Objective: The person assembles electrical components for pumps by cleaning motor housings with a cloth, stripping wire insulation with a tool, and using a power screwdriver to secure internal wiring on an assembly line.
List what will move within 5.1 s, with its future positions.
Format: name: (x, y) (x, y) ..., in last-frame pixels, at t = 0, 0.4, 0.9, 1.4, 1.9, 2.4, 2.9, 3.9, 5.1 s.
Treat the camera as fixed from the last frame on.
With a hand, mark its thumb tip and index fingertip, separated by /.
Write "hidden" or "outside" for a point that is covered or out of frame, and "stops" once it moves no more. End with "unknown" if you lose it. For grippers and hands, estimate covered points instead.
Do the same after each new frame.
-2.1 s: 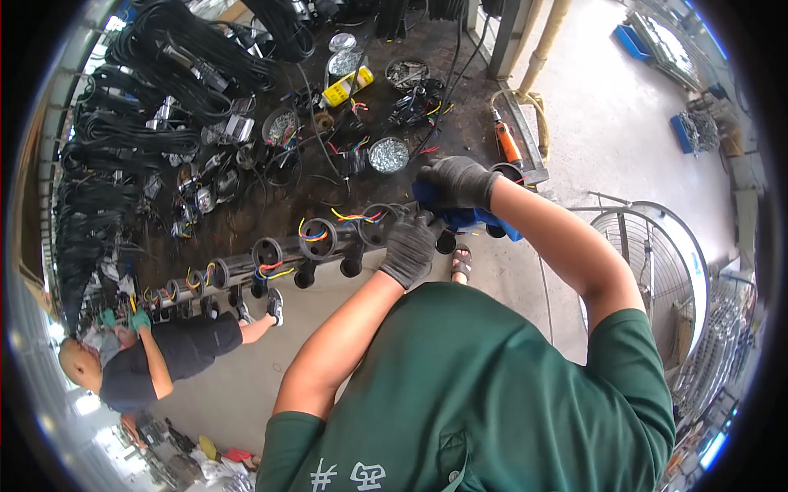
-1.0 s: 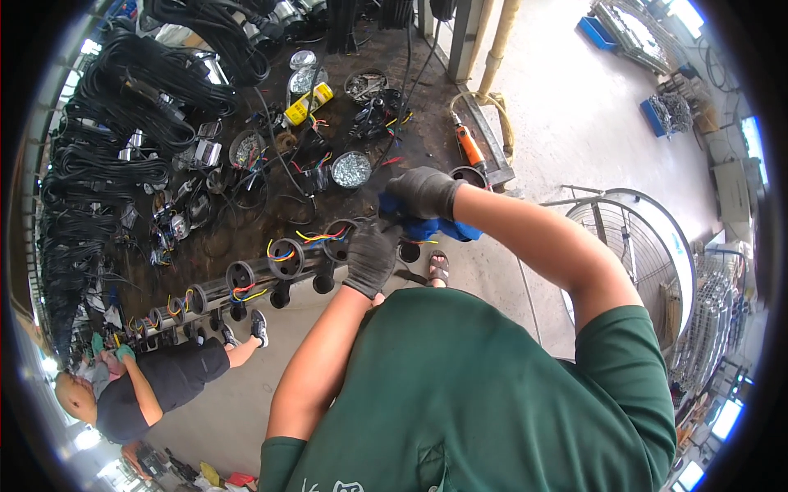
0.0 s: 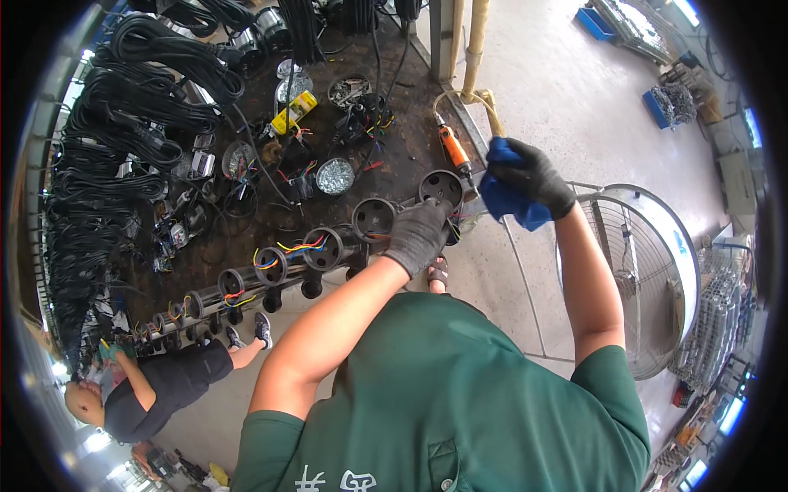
blue cloth: (506, 191) (467, 202) (467, 200) (386, 112) (233, 240) (247, 257) (261, 249) (239, 420) (222, 446)
orange power screwdriver: (453, 149) (453, 149) (453, 149) (450, 149) (448, 149) (487, 149) (552, 152) (254, 409) (245, 443)
left hand: (445, 221)/(446, 209) (450, 225)/(445, 223) (447, 214)/(445, 209) (387, 125)/(364, 109) (250, 256)/(230, 246) (260, 281)/(245, 265) (267, 272)/(248, 256) (244, 430)/(238, 407) (241, 468)/(219, 434)
right hand: (497, 173)/(495, 148) (438, 185)/(435, 160) (448, 176)/(440, 165) (402, 86)/(389, 55) (444, 148)/(455, 139) (491, 132)/(493, 131) (593, 167)/(577, 162) (260, 426)/(254, 410) (251, 440)/(250, 435)

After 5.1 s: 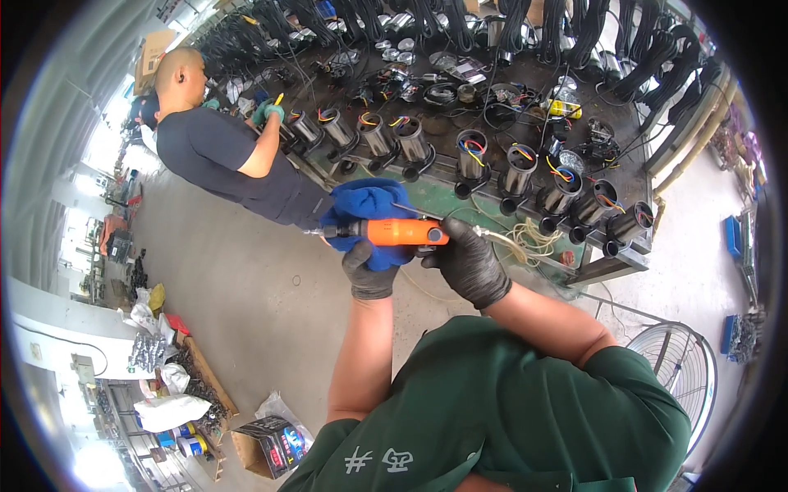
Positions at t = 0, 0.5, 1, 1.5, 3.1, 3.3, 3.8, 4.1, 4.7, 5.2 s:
blue cloth: (369, 209) (343, 227) (417, 231) (421, 240) (379, 144) (390, 139) (386, 146) (346, 156) (375, 135) (353, 137)
orange power screwdriver: (396, 232) (437, 206) (463, 228) (458, 231) (523, 186) (532, 182) (534, 179) (543, 189) (513, 199) (471, 195)
left hand: (359, 248)/(375, 200) (377, 228)/(366, 211) (446, 242)/(441, 219) (444, 249)/(437, 223) (411, 161)/(392, 144) (406, 157)/(400, 138) (382, 148)/(376, 142) (334, 159)/(329, 156) (378, 145)/(377, 134) (359, 145)/(350, 131)
right hand: (453, 219)/(424, 227) (478, 207)/(466, 201) (469, 213)/(461, 224) (460, 233)/(457, 226) (555, 185)/(547, 187) (565, 181)/(555, 180) (565, 177)/(556, 175) (559, 193)/(559, 193) (543, 207)/(531, 205) (498, 198)/(491, 204)

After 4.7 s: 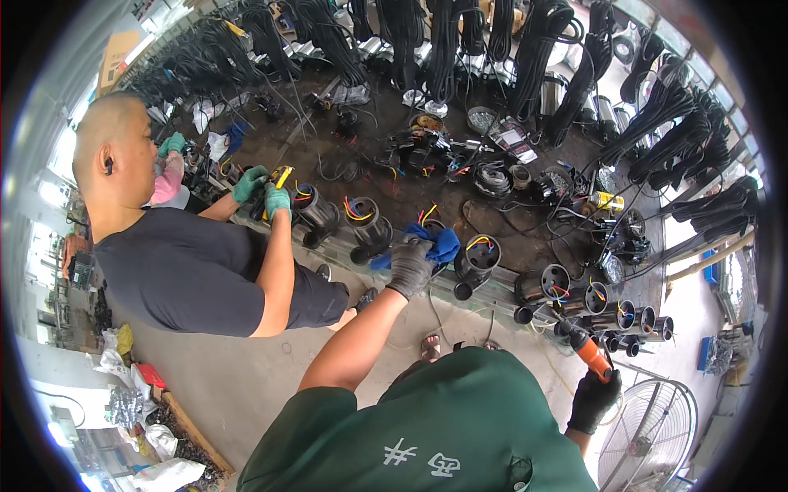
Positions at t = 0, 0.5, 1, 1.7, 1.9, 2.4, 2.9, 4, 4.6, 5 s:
blue cloth: (428, 242) (422, 269) (362, 372) (225, 456) (205, 455) (189, 461) hidden hidden hidden (98, 288)
orange power screwdriver: (591, 354) (558, 354) (426, 397) (222, 452) (196, 452) (192, 372) (181, 345) (139, 293) (138, 276) (131, 264)
left hand: (433, 257)/(431, 242) (431, 283)/(417, 260) (395, 407)/(400, 388) (225, 462)/(214, 452) (206, 462)/(197, 455) (164, 456)/(158, 455) (170, 433)/(172, 436) (116, 331)/(117, 332) (108, 300)/(109, 301) (105, 282)/(106, 283)
right hand: (619, 370)/(607, 363) (588, 367)/(578, 367) (437, 388)/(431, 392) (219, 442)/(226, 447) (193, 442)/(197, 444) (191, 360)/(194, 364) (187, 338)/(187, 343) (143, 293)/(142, 293) (139, 279)/(140, 279) (132, 267)/(132, 268)

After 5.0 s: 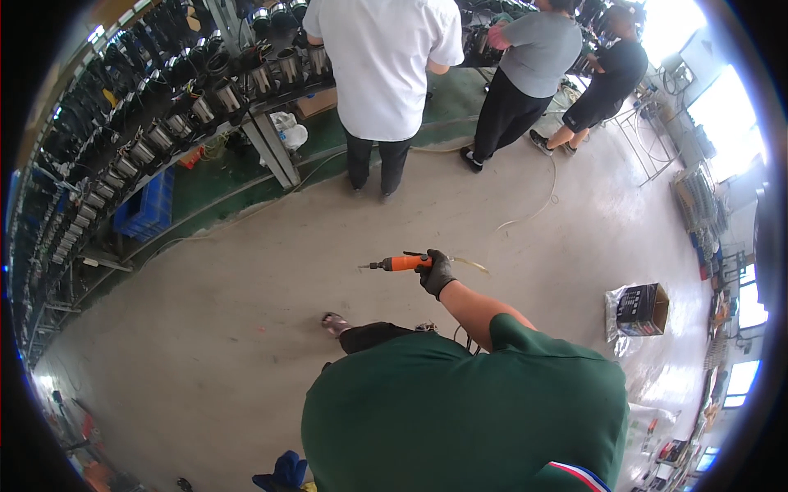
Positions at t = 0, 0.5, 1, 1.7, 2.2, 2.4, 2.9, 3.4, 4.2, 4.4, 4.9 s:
blue cloth: (283, 474) (225, 475) (138, 389) (83, 283) (61, 182) (69, 160) (110, 156) (124, 149) (106, 138) (106, 138) (123, 150)
orange power screwdriver: (404, 262) (313, 260) (240, 237) (222, 222) (213, 200) (215, 206) (186, 223) (155, 185) (145, 164) (165, 171) (217, 242)
left hand: (287, 440)/(281, 444) (208, 419)/(209, 425) (171, 397)/(176, 403) (83, 290)/(86, 291) (53, 190)/(58, 185) (65, 163)/(66, 160) (111, 149)/(108, 146) (121, 148)/(121, 149) (123, 166)/(128, 157) (113, 158)/(115, 156) (118, 162)/(121, 161)
right hand: (430, 250)/(425, 256) (333, 244)/(330, 252) (254, 224)/(252, 231) (233, 215)/(228, 218) (222, 195)/(219, 197) (221, 206)/(221, 206) (182, 229)/(189, 224) (152, 186)/(156, 188) (153, 153)/(153, 158) (172, 163)/(172, 168) (222, 240)/(223, 239)

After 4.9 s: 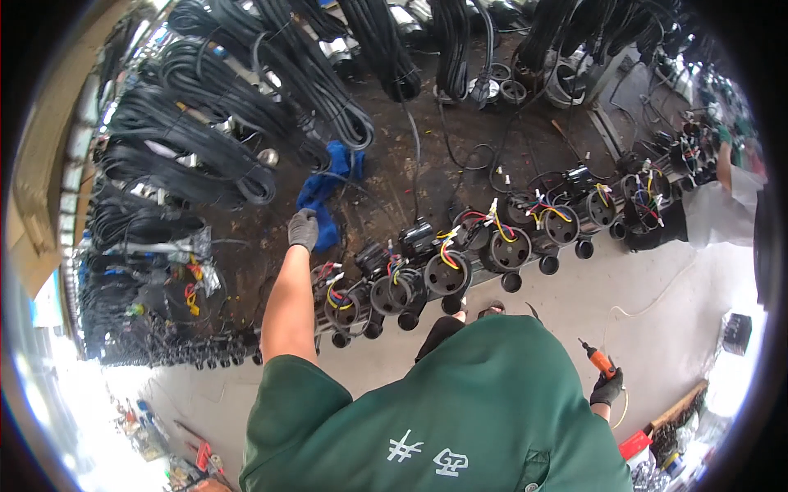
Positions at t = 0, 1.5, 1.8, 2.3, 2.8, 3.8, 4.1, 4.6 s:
blue cloth: (323, 194) (500, 236) (507, 236) (503, 233) (505, 235) (525, 243) (532, 235) (512, 231)
orange power screwdriver: (600, 360) (621, 337) (622, 341) (624, 336) (622, 335) (623, 340) (624, 341) (619, 356)
left hand: (311, 217)/(312, 211) (551, 250)/(550, 225) (548, 246)/(550, 226) (545, 248)/(555, 224) (551, 246)/(556, 229) (543, 230)/(546, 193) (540, 224)/(544, 202) (534, 242)/(538, 230)
right hand: (622, 367)/(616, 362) (636, 347)/(630, 347) (637, 351)/(632, 349) (639, 344)/(634, 344) (638, 345)/(632, 345) (638, 350)/(632, 350) (638, 354)/(632, 352) (632, 368)/(625, 365)

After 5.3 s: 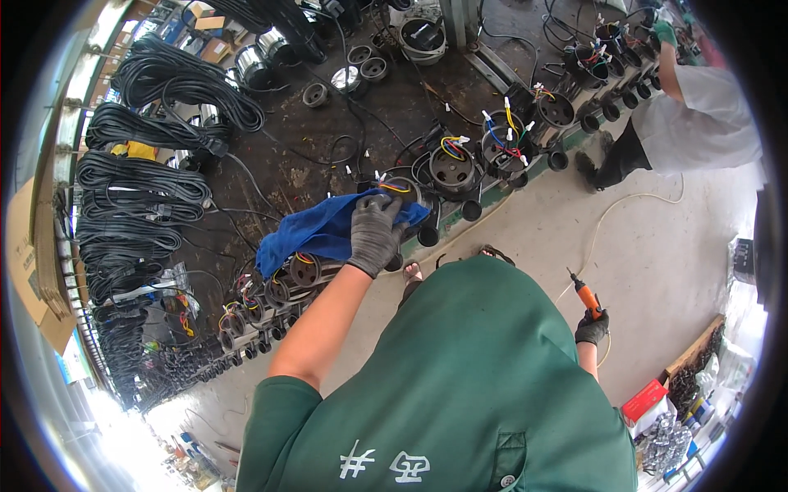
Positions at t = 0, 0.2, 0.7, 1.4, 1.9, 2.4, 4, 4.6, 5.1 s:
blue cloth: (323, 230) (320, 230) (330, 229) (318, 228) (308, 128) (525, 53) (505, 100) (485, 96) (528, 94)
orange power screwdriver: (587, 296) (586, 299) (587, 302) (590, 300) (600, 313) (614, 327) (642, 274) (644, 266) (641, 274)
left hand: (403, 224)/(398, 200) (396, 227)/(395, 212) (406, 211)/(398, 200) (385, 218)/(374, 203) (290, 106)/(279, 99) (524, 26)/(517, 13) (548, 110)/(548, 82) (527, 64)/(513, 49) (539, 80)/(527, 67)
right hand: (607, 308)/(600, 304) (605, 311)/(599, 307) (607, 312)/(599, 308) (608, 310)/(601, 303) (616, 329)/(609, 325) (624, 349)/(619, 344) (657, 284)/(651, 283) (660, 277)/(654, 277) (659, 286)/(652, 284)

